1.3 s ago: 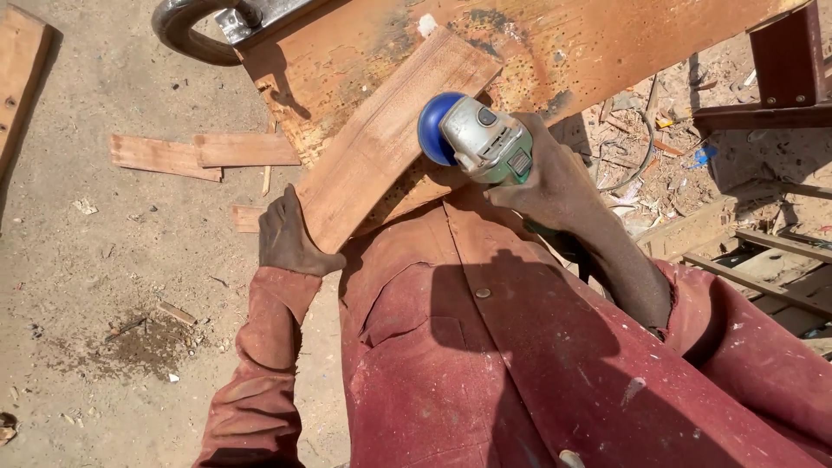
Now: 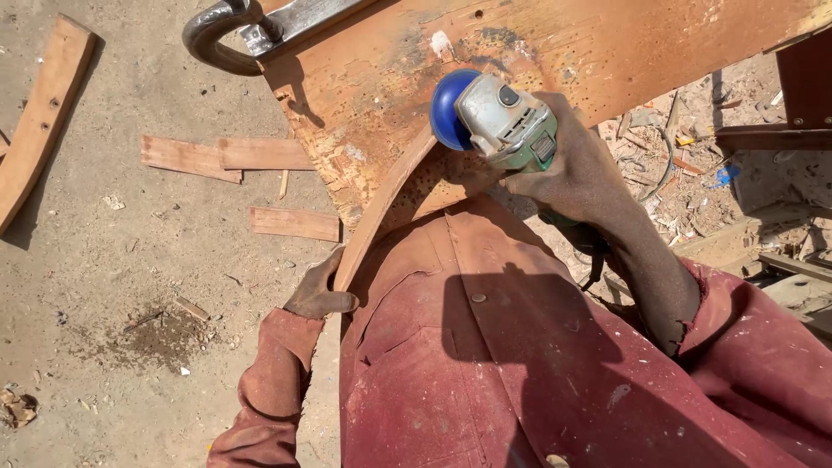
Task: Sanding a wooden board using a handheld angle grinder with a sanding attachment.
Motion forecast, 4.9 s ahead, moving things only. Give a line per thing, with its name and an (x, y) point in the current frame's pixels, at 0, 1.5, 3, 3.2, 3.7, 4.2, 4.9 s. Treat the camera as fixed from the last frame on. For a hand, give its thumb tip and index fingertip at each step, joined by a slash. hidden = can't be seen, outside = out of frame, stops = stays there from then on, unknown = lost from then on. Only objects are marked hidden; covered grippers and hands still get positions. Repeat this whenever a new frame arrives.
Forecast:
green angle grinder with blue sanding disc: (504, 124) (444, 147) (457, 105) (481, 97) (476, 68) (459, 88) (451, 111)
curved wooden board: (386, 198) (358, 166) (356, 167) (361, 162) (361, 159) (358, 163) (355, 168)
left hand: (356, 299)/(358, 248) (280, 197)/(267, 205) (262, 188)/(257, 192) stops
right hand: (509, 185)/(526, 104) (454, 191)/(465, 133) (459, 151)/(478, 86) (482, 142)/(502, 83) (476, 113)/(496, 50) (461, 134)/(482, 76) (457, 158)/(478, 108)

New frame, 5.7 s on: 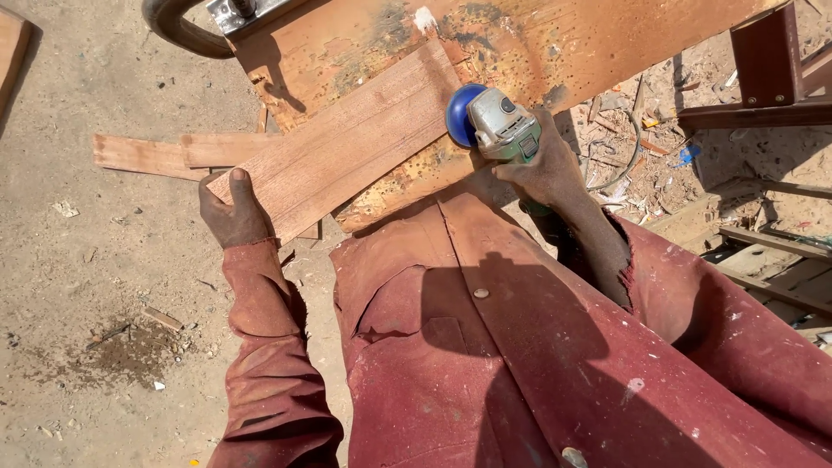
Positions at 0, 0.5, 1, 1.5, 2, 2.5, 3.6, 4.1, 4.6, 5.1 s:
green angle grinder with blue sanding disc: (501, 126) (495, 117) (486, 124) (398, 101) (480, 109) (539, 105) (657, 123) (662, 99) (672, 131) (690, 111)
curved wooden board: (345, 143) (343, 141) (344, 141) (335, 154) (345, 145) (357, 141) (259, 230) (192, 130) outside hidden
curved wooden board: hidden hidden hidden hidden hidden hidden hidden outside outside (484, 15)
left hand: (245, 171)/(229, 178) (247, 172)/(233, 179) (235, 173)/(232, 175) (245, 185)/(214, 187) (253, 190)/(193, 166) (256, 189)/(217, 178) (287, 309)/(309, 313) (270, 154)/(252, 150) outside (409, 148)/(358, 57)
right hand: (500, 173)/(522, 120) (492, 164)/(514, 108) (490, 172)/(510, 113) (414, 148)/(426, 77) (474, 164)/(499, 109) (523, 159)/(552, 92) (624, 147)/(664, 112) (627, 123)/(674, 89) (641, 142)/(681, 132) (653, 123)/(702, 100)

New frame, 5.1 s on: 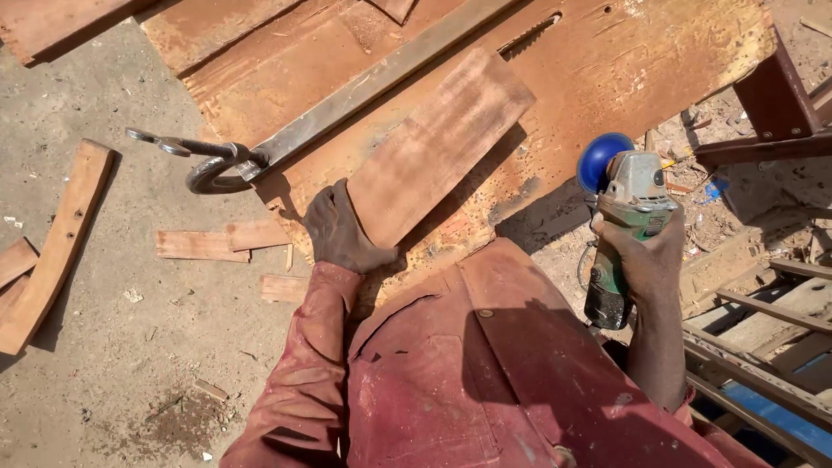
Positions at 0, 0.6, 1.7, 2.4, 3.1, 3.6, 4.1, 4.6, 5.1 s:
green angle grinder with blue sanding disc: (632, 208) (502, 224) (500, 157) (531, 193) (515, 206) (489, 222) (453, 222) (514, 217) (511, 219)
curved wooden board: (439, 149) (420, 217) (411, 228) (413, 219) (414, 216) (412, 222) (403, 232) (402, 231) (412, 225)
left hand: (396, 250)/(346, 186) (326, 240)/(291, 249) (320, 243)/(287, 242) (321, 229)/(284, 234) (321, 231)/(284, 235) (320, 236)/(284, 238) (321, 238)/(287, 241) (318, 238)/(283, 240) (323, 234)/(287, 235)
right hand: (599, 222)/(644, 195) (501, 264)/(521, 209) (500, 193)/(517, 153) (514, 231)/(540, 189) (504, 245)/(532, 205) (484, 267)/(508, 219) (461, 261)/(471, 212) (499, 253)/(525, 215) (503, 257)/(526, 217)

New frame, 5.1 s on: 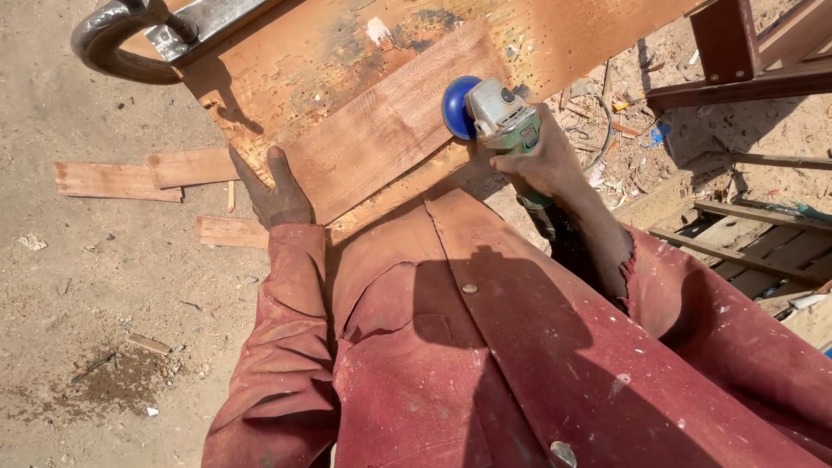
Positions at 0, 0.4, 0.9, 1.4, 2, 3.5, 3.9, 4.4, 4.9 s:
green angle grinder with blue sanding disc: (502, 120) (484, 60) (428, 127) (557, 113) (562, 139) (430, 158) (491, 69) (427, 123) (403, 82)
curved wooden board: (387, 125) (387, 132) (374, 134) (391, 121) (409, 135) (383, 162) (333, 162) (321, 149) (318, 151)
left hand: (275, 136)/(227, 139) (272, 152)/(229, 147) (259, 152)/(226, 149) (353, 170)/(242, 122) (385, 263)/(364, 209) (353, 285)/(365, 273) (239, 233)/(245, 248) (239, 189)/(229, 196) (190, 192)/(225, 200)
right hand: (492, 163)/(517, 119) (479, 106)/(503, 62) (443, 166)/(448, 106) (533, 145)/(565, 114) (545, 201)/(580, 117) (466, 214)/(450, 125) (485, 126)/(508, 54) (435, 172)/(448, 104) (404, 132)/(426, 66)

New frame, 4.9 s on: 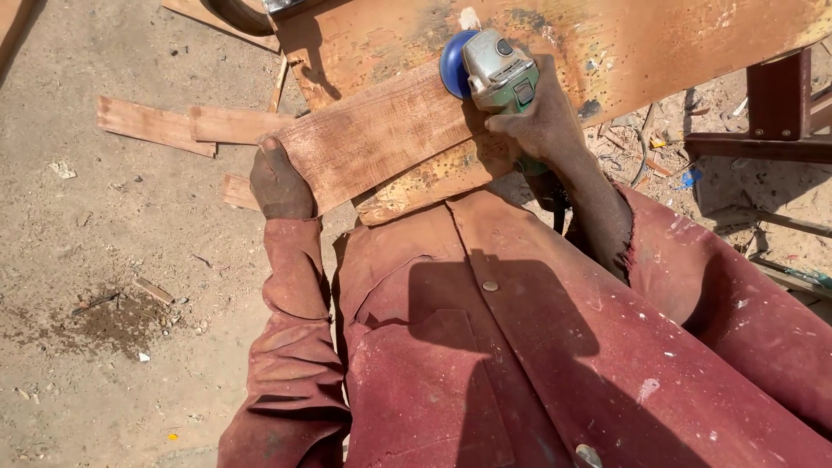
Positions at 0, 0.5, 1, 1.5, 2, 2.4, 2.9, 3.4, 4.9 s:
green angle grinder with blue sanding disc: (498, 74) (475, 67) (504, 80) (531, 79) (523, 62) (501, 136) (480, 145) (544, 134) (469, 125)
left hand: (266, 142)/(290, 158) (250, 136)/(273, 163) (247, 150)/(288, 159) (253, 138)/(291, 141) (262, 135)/(294, 141) (259, 130)/(283, 130) (259, 133)/(284, 132) (262, 134)/(285, 131) (267, 146)/(290, 145)
right hand: (488, 123)/(521, 63) (465, 115)/(507, 45) (488, 125)/(526, 85) (509, 118)/(550, 71) (507, 109)/(571, 42) (494, 186)/(528, 136) (478, 195)/(506, 144) (524, 177)/(564, 133) (474, 173)/(493, 120)

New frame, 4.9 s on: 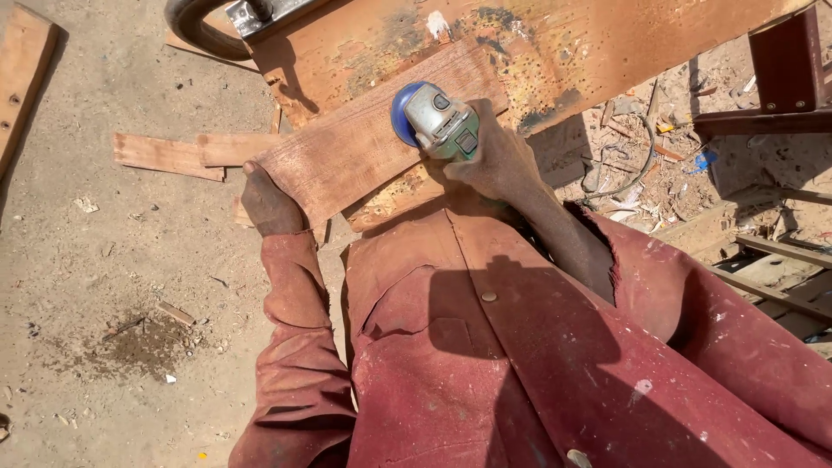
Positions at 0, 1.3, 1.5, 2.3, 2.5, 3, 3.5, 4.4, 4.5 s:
green angle grinder with blue sanding disc: (439, 124) (367, 154) (452, 134) (400, 172) (483, 125) (653, 182) (454, 183) (435, 148) (489, 91)
curved wooden board: (374, 133) (385, 121) (379, 132) (378, 125) (373, 130) (385, 113) (386, 129) (371, 135) (371, 131)
left hand: (247, 162)/(273, 159) (255, 163)/(285, 156) (256, 160)/(288, 154) (246, 158)/(279, 157) (244, 160)/(278, 155) (264, 148)/(267, 118) (261, 193)/(271, 190) (256, 189)/(268, 187) (250, 183)/(263, 171)
right hand: (449, 171)/(464, 117) (376, 201)/(390, 142) (441, 181)/(476, 135) (400, 217)/(420, 159) (479, 172)/(511, 122) (620, 197)/(661, 173) (470, 235)/(474, 142) (466, 207)/(462, 120) (498, 154)/(514, 60)

